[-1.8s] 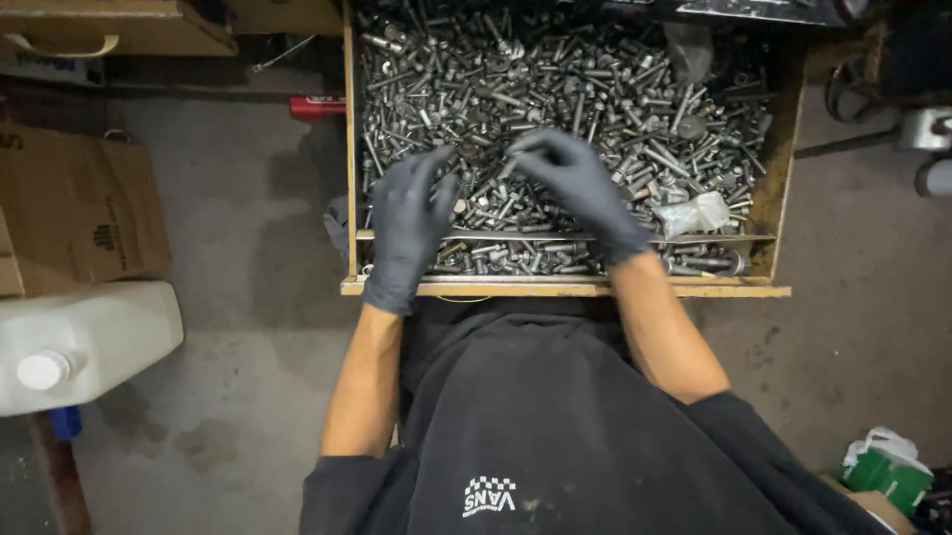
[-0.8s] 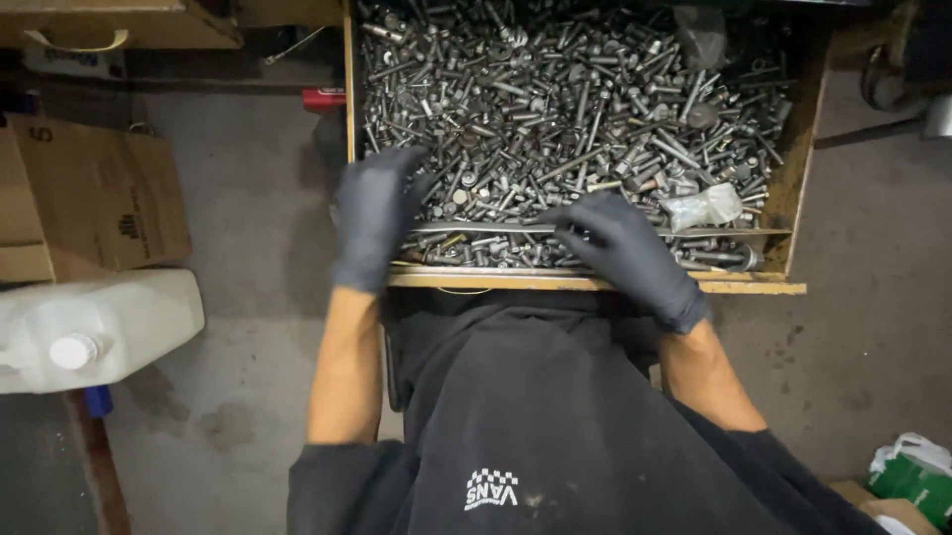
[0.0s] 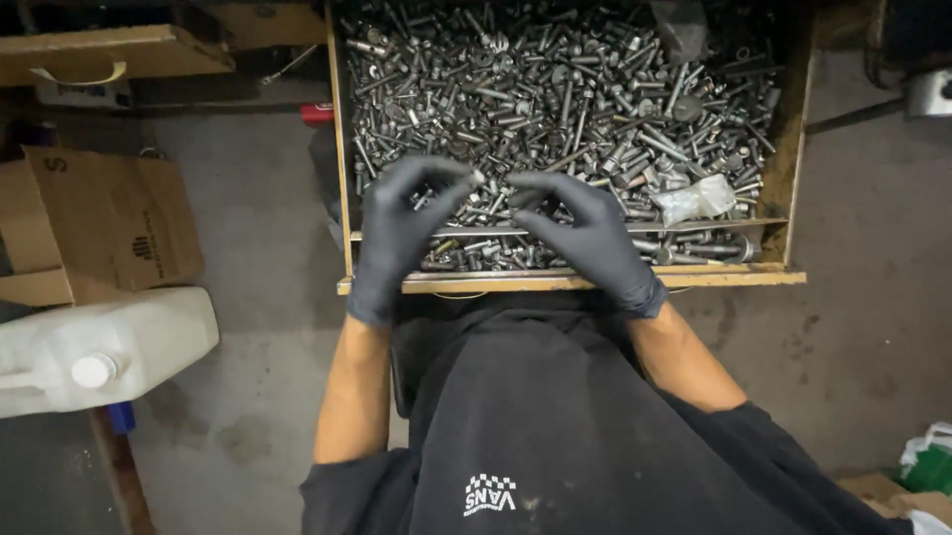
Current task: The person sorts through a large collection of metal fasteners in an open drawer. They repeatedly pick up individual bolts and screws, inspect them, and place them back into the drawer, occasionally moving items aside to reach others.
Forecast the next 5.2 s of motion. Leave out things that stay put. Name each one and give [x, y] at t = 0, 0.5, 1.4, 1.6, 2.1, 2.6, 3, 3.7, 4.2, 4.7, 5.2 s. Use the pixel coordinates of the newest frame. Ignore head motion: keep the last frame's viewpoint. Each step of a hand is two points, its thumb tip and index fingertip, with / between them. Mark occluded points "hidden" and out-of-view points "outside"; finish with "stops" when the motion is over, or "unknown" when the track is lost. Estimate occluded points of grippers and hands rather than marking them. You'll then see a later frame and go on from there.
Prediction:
short gray bolt: [473, 180] [521, 239] [688, 57] outside hidden hidden hidden hidden hidden hidden hidden
slender steel bolt: hidden hidden hidden hidden hidden [414, 140] [442, 119] [486, 102] hidden hidden hidden
dark steel bolt: hidden hidden hidden hidden hidden hidden hidden hidden [437, 161] [479, 240] [517, 251]
left hand: [477, 184]/[470, 166] [523, 246]/[512, 225] [554, 169]/[555, 133] [440, 154]/[438, 142] [369, 151]/[377, 137] [401, 152]/[397, 144] [403, 145]/[391, 114] [382, 136]/[382, 131] [433, 176]/[426, 156] [488, 248]/[473, 219] [503, 254]/[503, 238]
right hand: [507, 217]/[503, 179] [525, 250]/[525, 219] [675, 69]/[692, 56] outside [568, 102]/[561, 87] [489, 157]/[480, 130] [462, 143]/[465, 128] [516, 110]/[504, 96] [476, 172]/[463, 141] [494, 249]/[487, 220] [518, 260]/[520, 226]

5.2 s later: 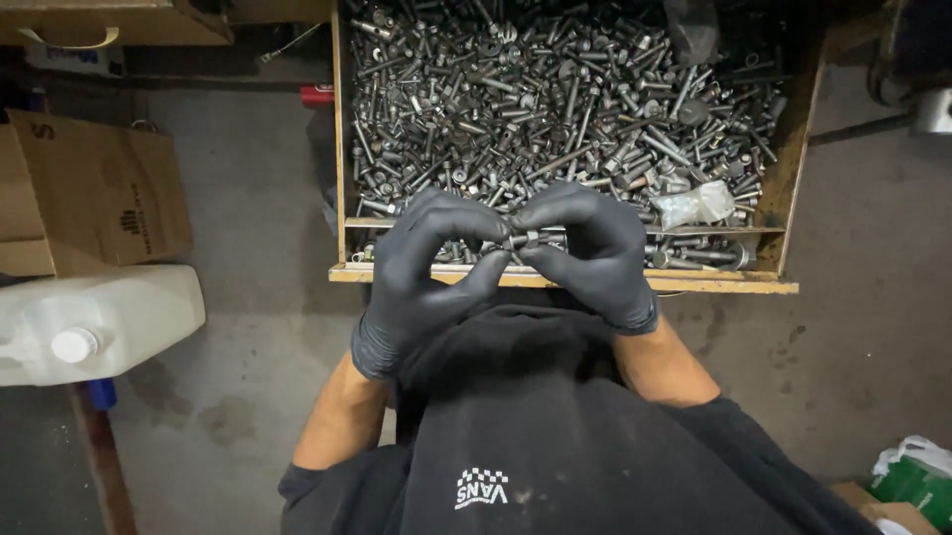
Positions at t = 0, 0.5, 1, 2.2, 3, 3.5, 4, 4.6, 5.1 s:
dark steel bolt: [521, 239] [524, 194] hidden hidden hidden hidden hidden hidden hidden
brass-colored bolt: hidden hidden hidden hidden hidden [395, 132] [502, 231] [528, 246] [529, 245]
small steel nut: hidden hidden hidden hidden hidden hidden [492, 229] [511, 247] [513, 246]
small steel washer: hidden hidden hidden hidden hidden hidden [507, 232] [535, 242] [538, 241]
left hand: [507, 241]/[508, 224] [509, 196]/[498, 185] [539, 18]/outside outside [353, 120]/[364, 127] [396, 151]/[389, 133] [488, 245]/[485, 225] [511, 267]/[476, 167] [517, 255]/[506, 172]
right hand: [520, 250]/[524, 215] [568, 214]/[571, 181] [616, 151]/[619, 122] [539, 125]/[517, 119] [520, 148]/[496, 137] [491, 174]/[475, 145] [507, 239]/[511, 208] [544, 248]/[541, 220] [546, 247]/[546, 219]

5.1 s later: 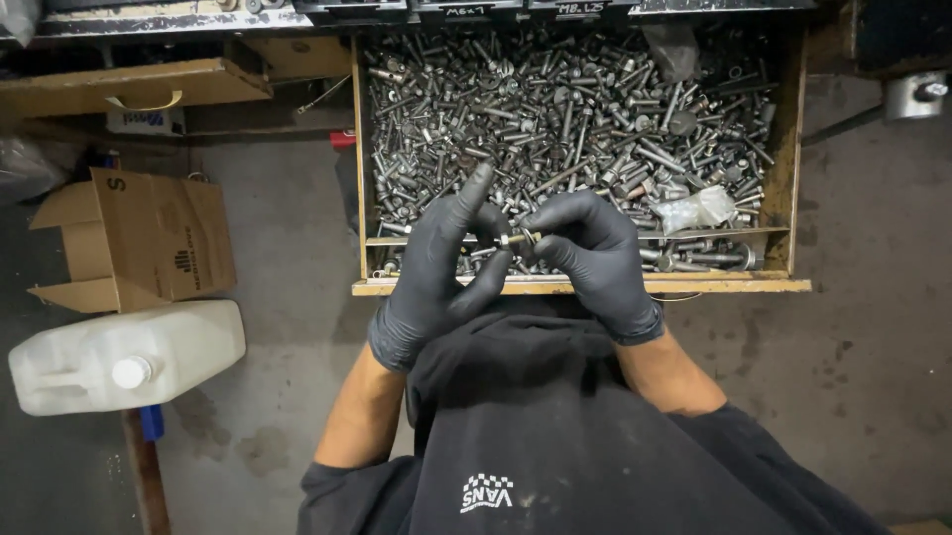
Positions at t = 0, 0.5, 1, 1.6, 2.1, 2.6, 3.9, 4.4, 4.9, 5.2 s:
brass-colored bolt: [519, 238] [511, 240] [497, 232] [493, 230] [488, 234] [482, 222] [520, 186] [504, 185] [520, 202] [520, 213]
small steel nut: [504, 239] [496, 243] [484, 234] [483, 231] [476, 235] [471, 223] hidden hidden hidden hidden
small steel washer: [530, 236] [522, 238] [511, 231] [503, 231] [499, 234] [492, 222] hidden [513, 184] [522, 202] [521, 213]
left hand: [509, 246]/[488, 168] [501, 253]/[489, 176] [484, 248]/[447, 176] [479, 226]/[478, 224] [454, 204]/[461, 151] [450, 183]/[467, 138] outside [460, 157]/[439, 97] [521, 215]/[518, 187] [513, 219]/[516, 201]
right hand: [537, 240]/[536, 217] [531, 243]/[528, 219] [518, 234]/[517, 215] [504, 234]/[508, 215] [506, 237]/[507, 218] [501, 229]/[503, 208] [538, 191]/[537, 183] [517, 189]/[522, 175] [535, 201]/[536, 189] [530, 209]/[537, 202]

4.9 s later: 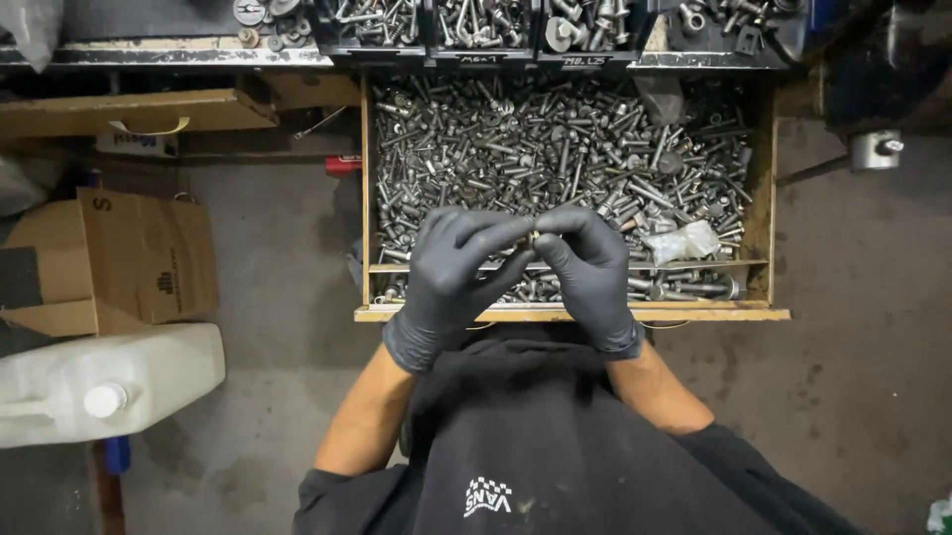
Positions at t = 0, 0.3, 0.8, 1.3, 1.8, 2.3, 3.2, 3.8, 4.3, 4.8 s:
brass-colored bolt: [531, 235] [532, 245] [535, 249] [587, 196] [589, 220] hidden hidden hidden hidden hidden
left hand: [534, 247]/[534, 222] [527, 251]/[533, 236] [528, 263]/[533, 251] [282, 34]/[274, 31] [486, 256]/[484, 241] [470, 256]/[466, 249] [495, 237]/[488, 231] [558, 292]/[560, 274] [560, 292]/[561, 279] [439, 41]/[452, 43]
right hand: [543, 233]/[543, 222] [540, 241]/[546, 234] [535, 247]/[544, 241] [599, 194]/[609, 189] [600, 218]/[604, 206] [605, 277]/[605, 273] [596, 264]/[589, 258] [558, 298]/[568, 271] [581, 292]/[576, 281] [603, 232]/[582, 234]

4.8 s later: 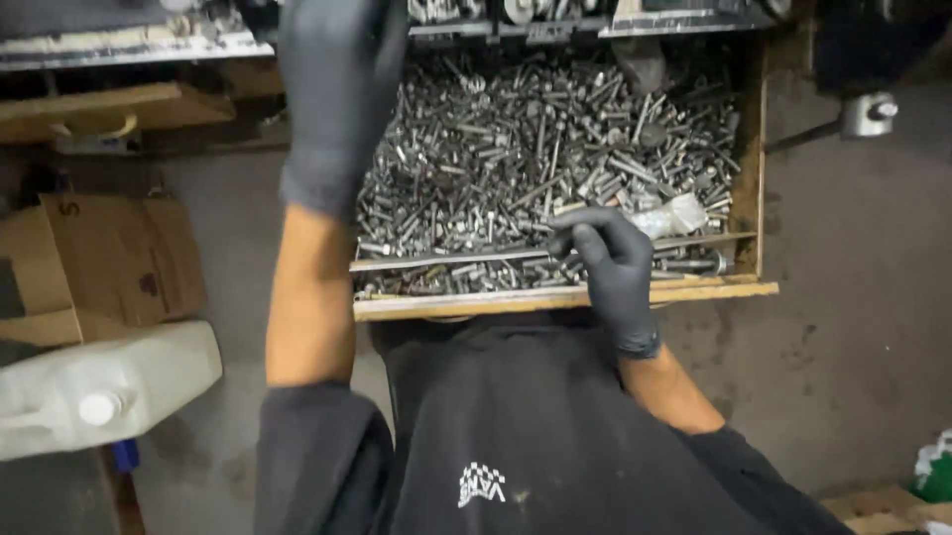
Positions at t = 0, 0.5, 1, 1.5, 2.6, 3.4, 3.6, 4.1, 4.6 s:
thick threaded steel stud: hidden hidden hidden hidden [481, 243] [474, 219] [508, 217] [594, 162] [671, 15]
left hand: [385, 21]/[400, 24] [415, 195]/[412, 187] [450, 222]/[445, 183] [412, 200]/[412, 180] [485, 244]/[482, 225] [476, 233]/[455, 220] [503, 237]/[486, 220] [493, 198]/[509, 182] [448, 209]/[460, 191]
right hand: [575, 224]/[555, 225] [558, 197]/[537, 198] [496, 248]/[501, 200] [542, 286]/[539, 259] [493, 243]/[487, 222] [518, 238]/[509, 206] [521, 234]/[521, 191] [586, 157]/[600, 151] [665, 27]/[691, 6]

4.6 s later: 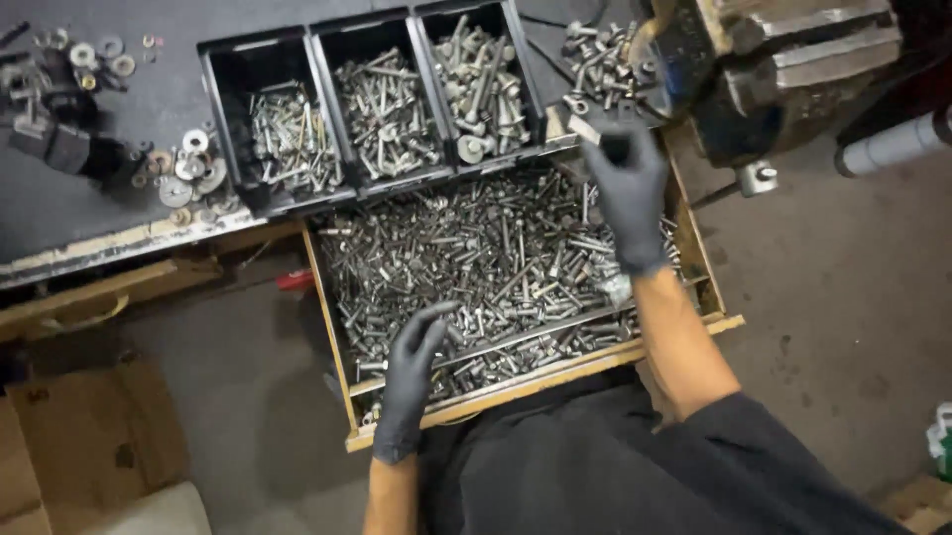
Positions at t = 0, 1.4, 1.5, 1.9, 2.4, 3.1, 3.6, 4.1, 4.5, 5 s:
thick threaded steel stud: [586, 131] [520, 315] [527, 326] [530, 338] [495, 108] hidden hidden hidden hidden hidden
left hand: [440, 317]/[446, 299] [518, 329]/[515, 306] [526, 336]/[522, 314] [535, 343]/[524, 322] [465, 291]/[450, 246] [372, 249]/[376, 242] [379, 258]/[375, 250] [374, 260]/[370, 247] [402, 234]/[384, 218] [450, 253]/[445, 245]
right hand: [584, 140]/[599, 123] [523, 322]/[526, 298] [532, 332]/[536, 305] [545, 353]/[547, 321] [505, 137]/[509, 121] [510, 213]/[501, 201] [404, 142]/[436, 54] unknown

